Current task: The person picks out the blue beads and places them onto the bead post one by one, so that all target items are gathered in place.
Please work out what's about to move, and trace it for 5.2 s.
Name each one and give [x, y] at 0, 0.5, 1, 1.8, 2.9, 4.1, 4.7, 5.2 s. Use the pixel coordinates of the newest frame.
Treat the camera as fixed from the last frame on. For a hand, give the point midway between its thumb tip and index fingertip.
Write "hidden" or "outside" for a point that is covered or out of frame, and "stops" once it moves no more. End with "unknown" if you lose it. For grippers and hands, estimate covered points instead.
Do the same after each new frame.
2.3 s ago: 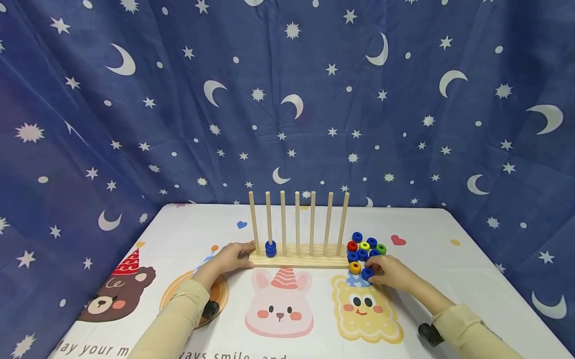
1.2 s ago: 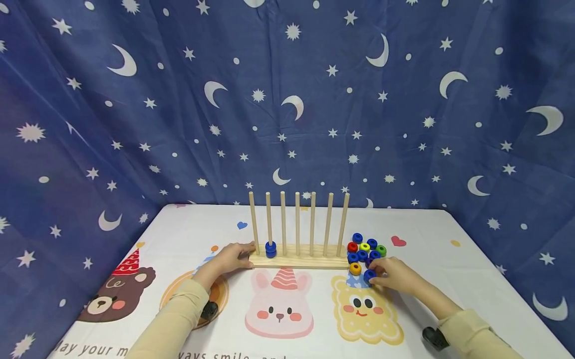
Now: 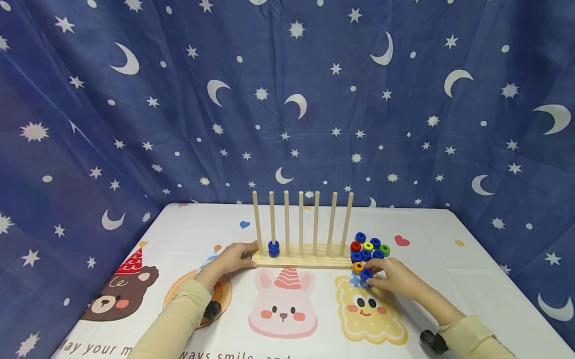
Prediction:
blue bead: [367, 275] [357, 274] [344, 270] [324, 259] [301, 243] [281, 213] [276, 199] [274, 188]
right hand: [364, 275] [354, 274] [342, 272] [322, 260] [300, 243] [280, 214] [275, 199] [273, 188]

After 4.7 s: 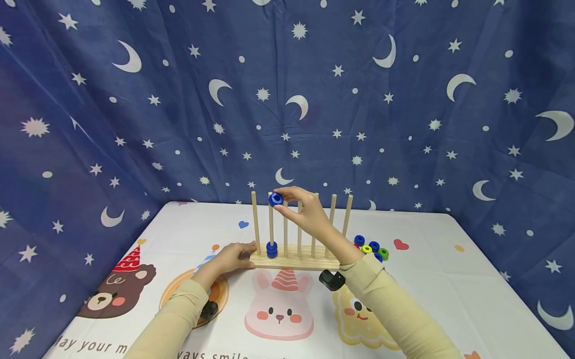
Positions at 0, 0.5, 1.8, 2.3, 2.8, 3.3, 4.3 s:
blue bead: [276, 199] [274, 188] [269, 203] [272, 241] stops

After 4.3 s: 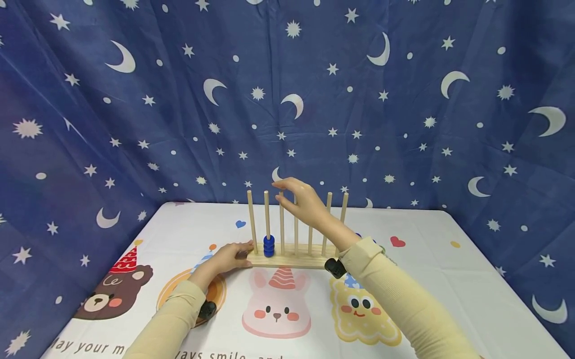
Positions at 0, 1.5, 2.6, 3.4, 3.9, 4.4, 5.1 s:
right hand: [274, 191] [298, 201] [353, 209] [369, 222] [368, 231] [366, 239] [368, 243]

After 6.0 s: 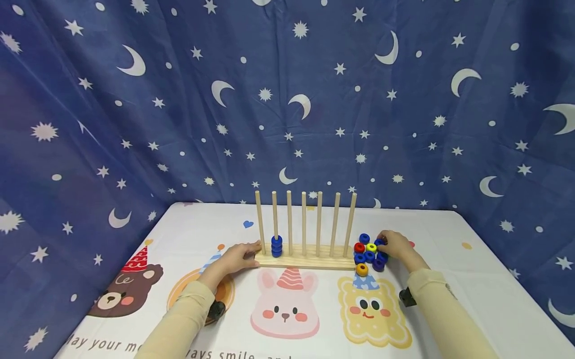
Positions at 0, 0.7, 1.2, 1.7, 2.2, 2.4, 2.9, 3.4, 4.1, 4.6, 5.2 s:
blue bead: [379, 242] [380, 239] [381, 234] [380, 233] [378, 231] [376, 231] [373, 230] [368, 230] [351, 233] [340, 233] [329, 226]
right hand: [378, 244] [379, 239] [379, 235] [378, 232] [375, 230] [373, 230] [371, 229] [367, 229] [350, 234] [339, 235] [329, 228]

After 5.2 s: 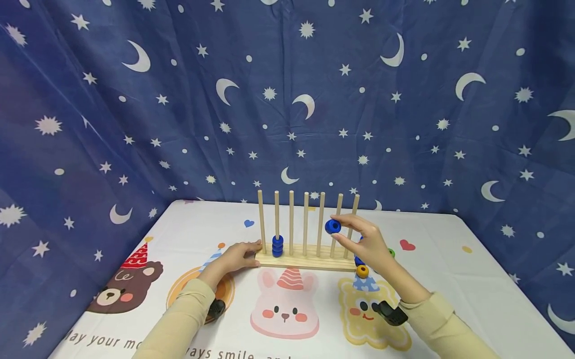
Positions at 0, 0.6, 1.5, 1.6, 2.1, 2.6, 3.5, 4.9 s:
blue bead: [332, 226] [317, 216] [294, 202] [292, 200] [284, 193] [279, 188] [277, 188] [277, 234]
right hand: [332, 228] [318, 218] [292, 203] [289, 201] [282, 193] [278, 189] stops

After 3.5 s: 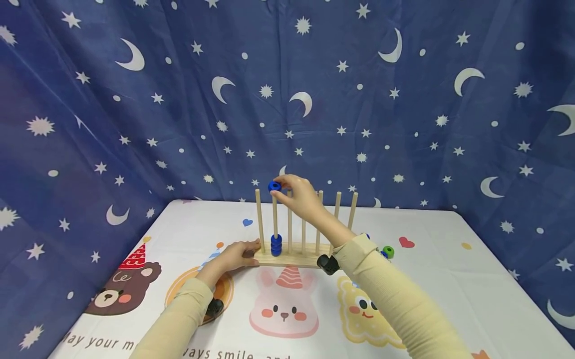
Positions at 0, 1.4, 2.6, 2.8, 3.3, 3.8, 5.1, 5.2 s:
blue bead: [275, 186] [276, 233] stops
right hand: [271, 187] [272, 189] [275, 189] [276, 191] [286, 196] [308, 198] [359, 218] [362, 218]

